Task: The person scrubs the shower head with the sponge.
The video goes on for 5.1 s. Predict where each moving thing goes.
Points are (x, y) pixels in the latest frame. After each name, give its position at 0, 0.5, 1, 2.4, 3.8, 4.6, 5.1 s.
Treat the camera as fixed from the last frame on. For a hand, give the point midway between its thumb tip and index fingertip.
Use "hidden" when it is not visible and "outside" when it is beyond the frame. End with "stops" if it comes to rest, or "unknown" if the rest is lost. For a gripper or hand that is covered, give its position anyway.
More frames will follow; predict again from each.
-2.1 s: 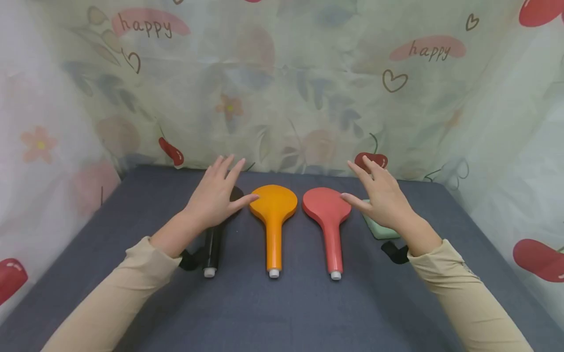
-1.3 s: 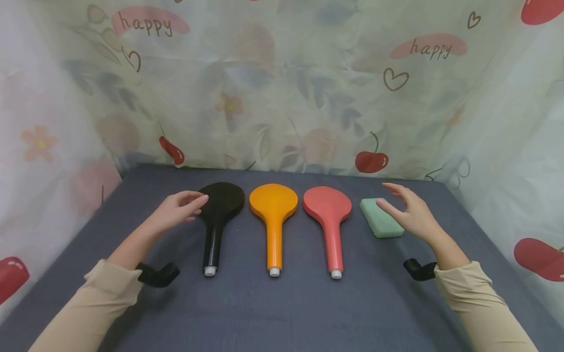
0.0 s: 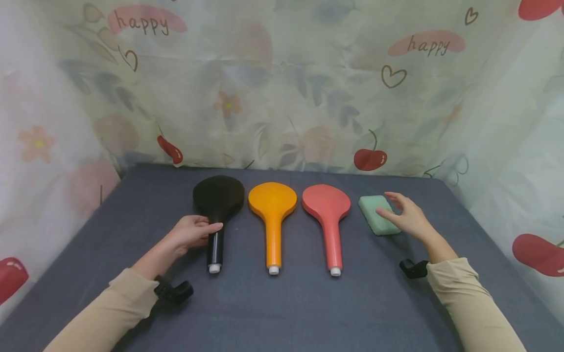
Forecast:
black shower head: (218, 212) (228, 198) (243, 196) (281, 192) (283, 195) stops
green sponge: (379, 215) (378, 214) (375, 214) (312, 182) (317, 173) (313, 168) (320, 159)
left hand: (218, 220) (229, 213) (242, 214) (280, 217) (281, 220) stops
right hand: (377, 200) (373, 209) (371, 212) (316, 197) (317, 189) (315, 181) (320, 168)

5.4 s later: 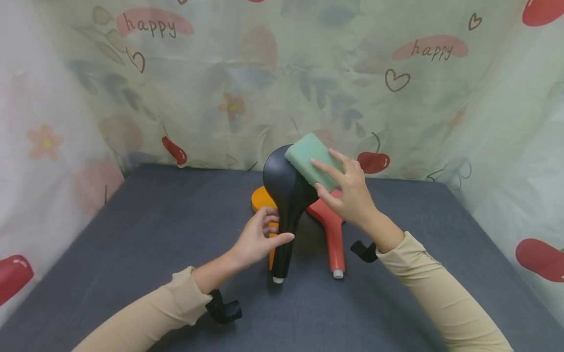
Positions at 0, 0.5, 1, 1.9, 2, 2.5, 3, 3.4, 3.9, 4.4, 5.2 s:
black shower head: (291, 198) (294, 201) (292, 205) (291, 206) (291, 202) (291, 214) (290, 201) (286, 201) (290, 200) (288, 191) (287, 183)
green sponge: (316, 163) (317, 156) (297, 172) (298, 179) (311, 172) (299, 192) (330, 166) (306, 185) (327, 162) (327, 161) (335, 145)
left hand: (288, 223) (291, 226) (293, 227) (290, 224) (289, 223) (287, 217) (289, 217) (287, 214) (287, 217) (283, 213) (279, 207)
right hand: (316, 173) (314, 166) (297, 183) (299, 193) (309, 185) (303, 205) (328, 179) (309, 200) (328, 172) (328, 173) (339, 152)

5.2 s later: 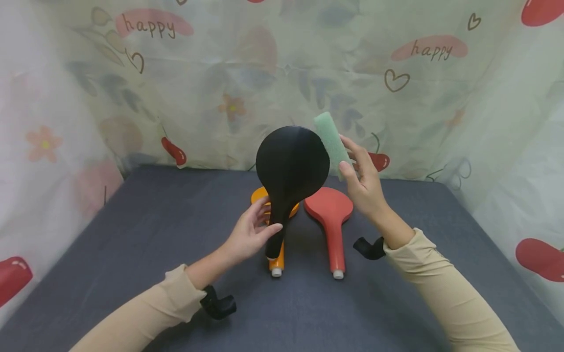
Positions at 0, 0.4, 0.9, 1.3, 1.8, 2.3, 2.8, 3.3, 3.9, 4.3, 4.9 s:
black shower head: (286, 184) (284, 182) (286, 185) (291, 190) (291, 193) (290, 196) (287, 199) (282, 205) (278, 210) (279, 211) (285, 192)
green sponge: (334, 145) (336, 150) (341, 148) (338, 146) (333, 151) (326, 154) (310, 164) (292, 176) (290, 184) (292, 189) (321, 182)
right hand: (338, 152) (343, 155) (347, 151) (344, 149) (335, 159) (323, 166) (306, 180) (292, 196) (286, 203) (292, 206) (320, 199)

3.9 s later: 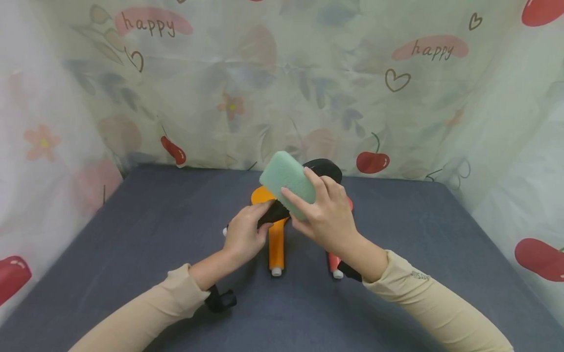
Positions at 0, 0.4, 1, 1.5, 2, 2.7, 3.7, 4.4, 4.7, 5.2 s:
black shower head: (279, 210) (279, 211) (285, 192) (285, 194) (283, 201) (290, 222) (295, 212) (294, 212) (291, 207) (285, 208)
green sponge: (291, 184) (292, 189) (321, 182) (321, 180) (310, 182) (294, 195) (302, 180) (305, 187) (314, 183) (312, 199)
left hand: (275, 211) (277, 213) (276, 213) (283, 212) (288, 219) (295, 227) (293, 228) (290, 226) (287, 224) (284, 221)
right hand: (287, 203) (293, 206) (320, 199) (320, 197) (310, 201) (295, 211) (304, 195) (307, 201) (316, 197) (316, 211)

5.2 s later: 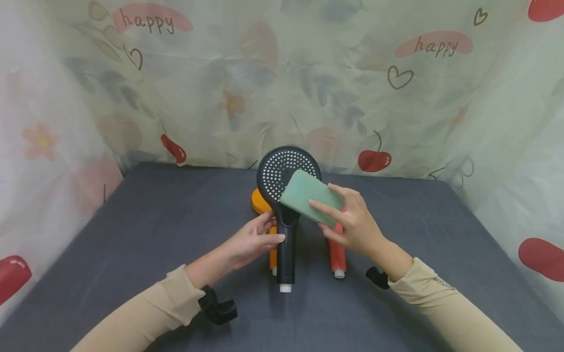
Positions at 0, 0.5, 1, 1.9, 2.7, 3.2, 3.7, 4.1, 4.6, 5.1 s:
black shower head: (285, 207) (286, 200) (279, 198) (281, 201) (278, 198) (278, 198) (275, 197) (280, 201) (272, 197) (269, 196)
green sponge: (313, 198) (326, 186) (319, 202) (316, 213) (310, 227) (303, 232) (297, 257) (299, 237) (298, 251) (296, 260)
left hand: (284, 220) (283, 218) (275, 212) (271, 198) (265, 194) (264, 194) (264, 195) (268, 197) (259, 193) (256, 192)
right hand: (317, 210) (326, 200) (321, 217) (320, 228) (315, 240) (309, 245) (305, 264) (306, 248) (307, 259) (304, 269)

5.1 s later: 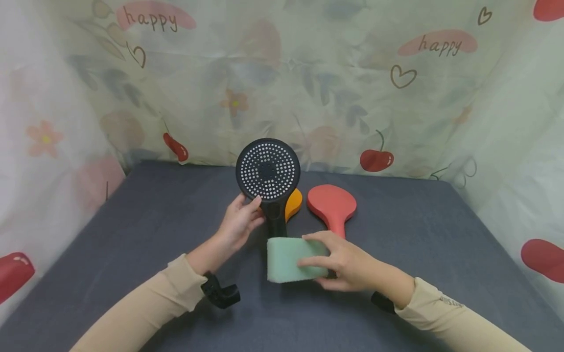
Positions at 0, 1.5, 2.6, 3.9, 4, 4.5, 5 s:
black shower head: (271, 195) (275, 198) (275, 200) stops
green sponge: (298, 259) (300, 228) (297, 250) (297, 253) (295, 271) (301, 233) (295, 265)
left hand: (258, 191) (265, 196) (276, 192) (273, 198) (271, 195) (270, 194) (263, 195)
right hand: (306, 267) (308, 242) (306, 260) (306, 262) (305, 275) (308, 243) (305, 269)

